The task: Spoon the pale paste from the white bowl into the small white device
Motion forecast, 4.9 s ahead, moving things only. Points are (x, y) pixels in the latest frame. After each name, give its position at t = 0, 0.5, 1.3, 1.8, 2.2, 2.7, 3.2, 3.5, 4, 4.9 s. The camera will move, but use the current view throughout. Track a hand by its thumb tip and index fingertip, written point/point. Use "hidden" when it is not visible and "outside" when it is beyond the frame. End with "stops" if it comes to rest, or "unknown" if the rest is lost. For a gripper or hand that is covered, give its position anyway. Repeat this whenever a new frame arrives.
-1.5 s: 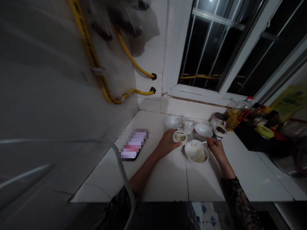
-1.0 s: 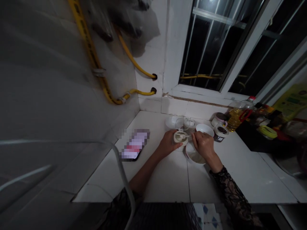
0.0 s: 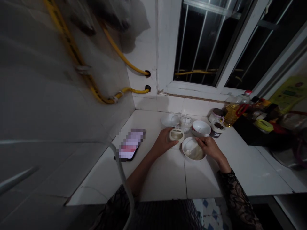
small white plastic spoon: (192, 148) (196, 144) (197, 143) (198, 140) (189, 129) (193, 134) (190, 144) (193, 142) (195, 141) (183, 133)
right hand: (195, 139)/(202, 148) (203, 135)/(207, 145) (202, 135)/(207, 144) (204, 133)/(207, 143) (196, 122)/(196, 133) (198, 127)/(198, 133) (191, 139)/(194, 146) (196, 135)/(201, 143) (197, 133)/(203, 141) (188, 132)/(190, 138)

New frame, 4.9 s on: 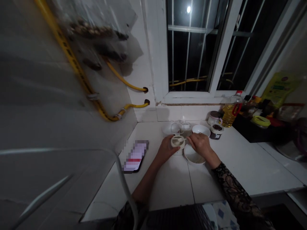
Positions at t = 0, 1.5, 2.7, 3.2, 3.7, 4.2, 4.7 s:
small white plastic spoon: (183, 139) (198, 154) (197, 144) (183, 139) (198, 143) (198, 146) (194, 145)
right hand: (187, 137)/(190, 142) (195, 145)/(203, 151) (197, 135)/(204, 142) (188, 135)/(191, 141) (201, 135)/(205, 142) (198, 139)/(202, 143) (196, 141)/(199, 146)

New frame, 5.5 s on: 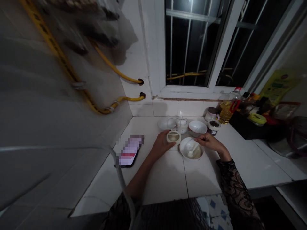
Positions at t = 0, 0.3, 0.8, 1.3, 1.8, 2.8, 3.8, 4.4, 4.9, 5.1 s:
small white plastic spoon: (194, 149) (195, 150) (195, 147) (195, 143) (188, 132) (197, 147) (196, 139) (189, 133) (178, 135) (175, 133)
right hand: (194, 140)/(204, 143) (193, 143)/(203, 145) (196, 138)/(205, 142) (196, 134)/(204, 141) (193, 125)/(198, 135) (197, 140)/(203, 145) (199, 131)/(205, 138) (193, 126)/(198, 135) (182, 132)/(184, 137) (179, 133)/(182, 138)

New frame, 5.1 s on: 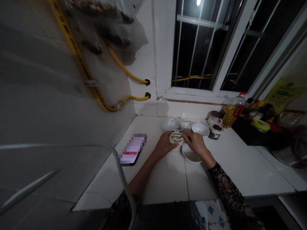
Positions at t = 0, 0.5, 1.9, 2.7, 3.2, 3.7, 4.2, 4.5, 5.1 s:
small white plastic spoon: (178, 135) (179, 138) (198, 149) (197, 150) (198, 149) (193, 149) (191, 144) stops
right hand: (182, 135)/(185, 140) (184, 135)/(187, 141) (202, 146)/(205, 151) (198, 146)/(202, 149) (199, 143)/(202, 146) (194, 147)/(198, 151) (192, 139)/(195, 144) (192, 143)/(198, 149) (193, 141)/(203, 145)

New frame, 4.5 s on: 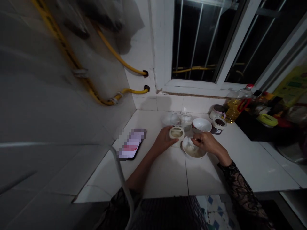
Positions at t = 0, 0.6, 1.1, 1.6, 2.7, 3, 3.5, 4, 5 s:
small white plastic spoon: (191, 142) (193, 141) (196, 140) (195, 141) (193, 130) (196, 141) (196, 139) (191, 144) (194, 131)
right hand: (193, 138)/(199, 145) (194, 137)/(204, 141) (198, 133)/(205, 140) (196, 134)/(205, 140) (199, 127)/(203, 136) (198, 135)/(205, 141) (198, 132)/(206, 139) (191, 136)/(201, 143) (200, 124)/(202, 134)

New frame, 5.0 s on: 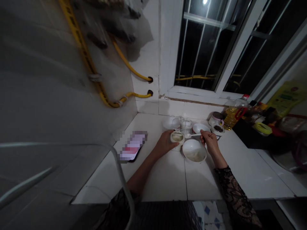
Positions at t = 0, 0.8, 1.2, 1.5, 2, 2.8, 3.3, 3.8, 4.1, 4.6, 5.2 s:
small white plastic spoon: (194, 135) (193, 144) (192, 145) (195, 143) (196, 142) (196, 140) (187, 133) (196, 142) (194, 149) (197, 146) (198, 142)
right hand: (200, 129)/(201, 139) (197, 139)/(202, 146) (194, 139)/(202, 146) (198, 136)/(202, 144) (199, 136)/(203, 143) (199, 134)/(203, 142) (193, 130)/(196, 140) (198, 137)/(206, 144) (194, 142)/(204, 148) (199, 137)/(206, 145) (201, 136)/(206, 143)

